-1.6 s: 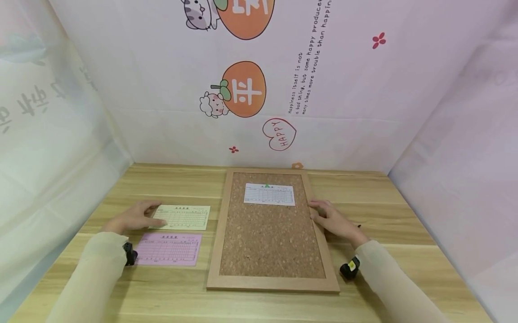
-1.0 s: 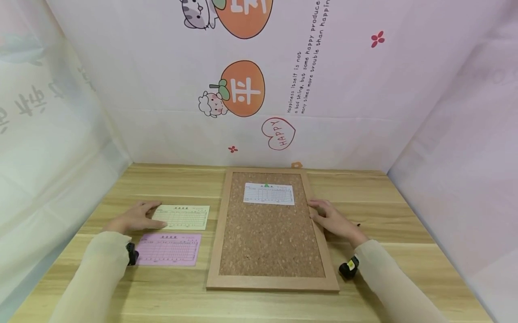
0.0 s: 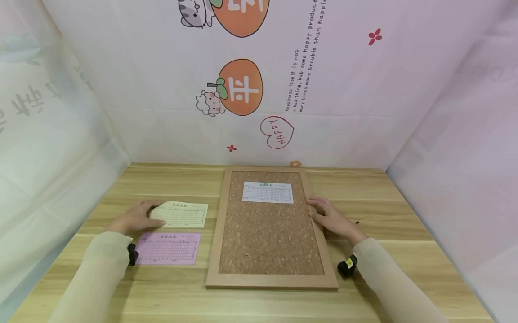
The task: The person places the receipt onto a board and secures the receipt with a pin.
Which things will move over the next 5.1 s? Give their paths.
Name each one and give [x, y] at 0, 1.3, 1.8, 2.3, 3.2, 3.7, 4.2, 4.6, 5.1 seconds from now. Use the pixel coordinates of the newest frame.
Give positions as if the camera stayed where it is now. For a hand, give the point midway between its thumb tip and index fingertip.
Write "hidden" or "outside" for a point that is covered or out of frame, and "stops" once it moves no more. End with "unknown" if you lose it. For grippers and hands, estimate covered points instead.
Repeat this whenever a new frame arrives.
yellow paper receipt: [178, 215] [178, 215] [177, 214] [177, 211] [181, 206] [184, 204] [191, 203] [199, 203] [213, 204]
left hand: [168, 214] [164, 210] [161, 206] [159, 205] [162, 202] [166, 199] [172, 199] [181, 199] [195, 200]

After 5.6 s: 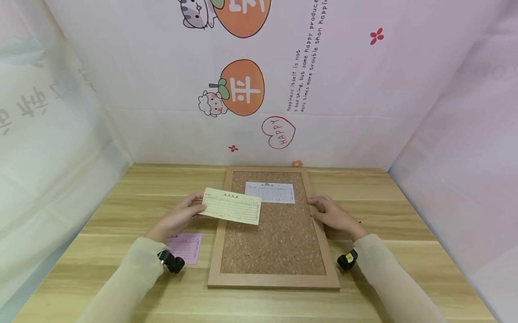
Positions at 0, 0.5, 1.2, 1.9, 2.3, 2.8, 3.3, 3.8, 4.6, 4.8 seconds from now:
yellow paper receipt: [231, 206] [241, 209] [255, 210] [263, 210] [267, 212] [266, 214] [270, 218] stops
left hand: [211, 202] [222, 205] [235, 208] [243, 208] [246, 210] [244, 213] [251, 216] stops
right hand: [315, 207] [314, 207] [307, 206] [298, 214] [297, 217] stops

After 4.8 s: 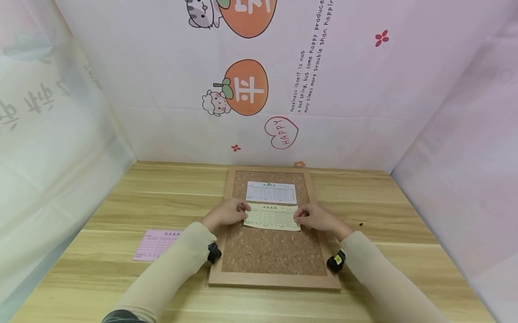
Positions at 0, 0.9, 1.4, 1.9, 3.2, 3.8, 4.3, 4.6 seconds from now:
right hand: [300, 220] [300, 220] [299, 220] [299, 220] [305, 215] [328, 207] [348, 208] [358, 213]

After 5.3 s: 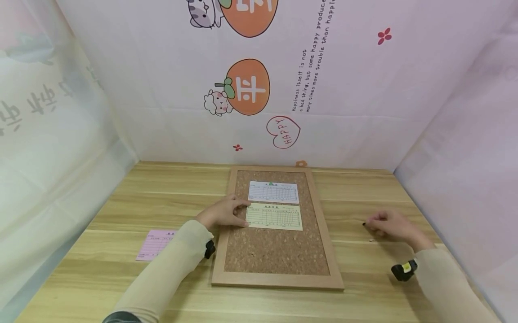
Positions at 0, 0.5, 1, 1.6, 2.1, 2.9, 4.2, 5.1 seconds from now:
black push pin: [364, 224] [364, 224] [364, 225] [364, 225] [363, 221] [353, 215] [312, 206] [291, 206]
right hand: [372, 223] [369, 225] [368, 225] [369, 226] [369, 222] [357, 214] [318, 205] [296, 205]

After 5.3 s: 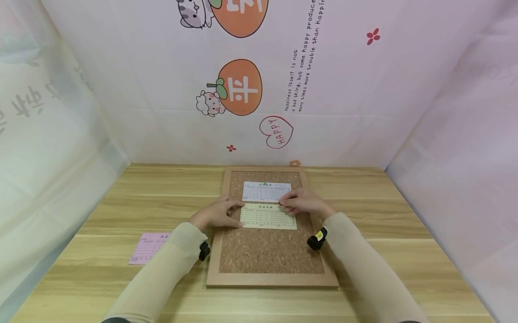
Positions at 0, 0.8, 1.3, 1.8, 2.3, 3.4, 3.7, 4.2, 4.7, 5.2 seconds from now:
black push pin: [280, 204] [268, 203] [266, 204] stops
right hand: [285, 203] [274, 202] stops

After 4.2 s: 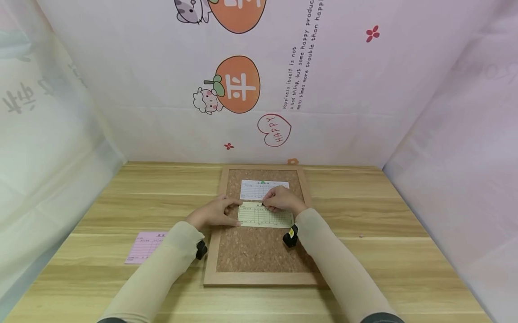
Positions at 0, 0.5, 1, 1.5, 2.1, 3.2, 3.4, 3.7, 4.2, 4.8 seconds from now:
left hand: [246, 213] [246, 213] [246, 214] [246, 213] [246, 213] [246, 213] [246, 213] [246, 213] [244, 210] [223, 214]
right hand: [268, 203] [269, 203] [269, 201] [273, 203] [291, 205] [316, 217] stops

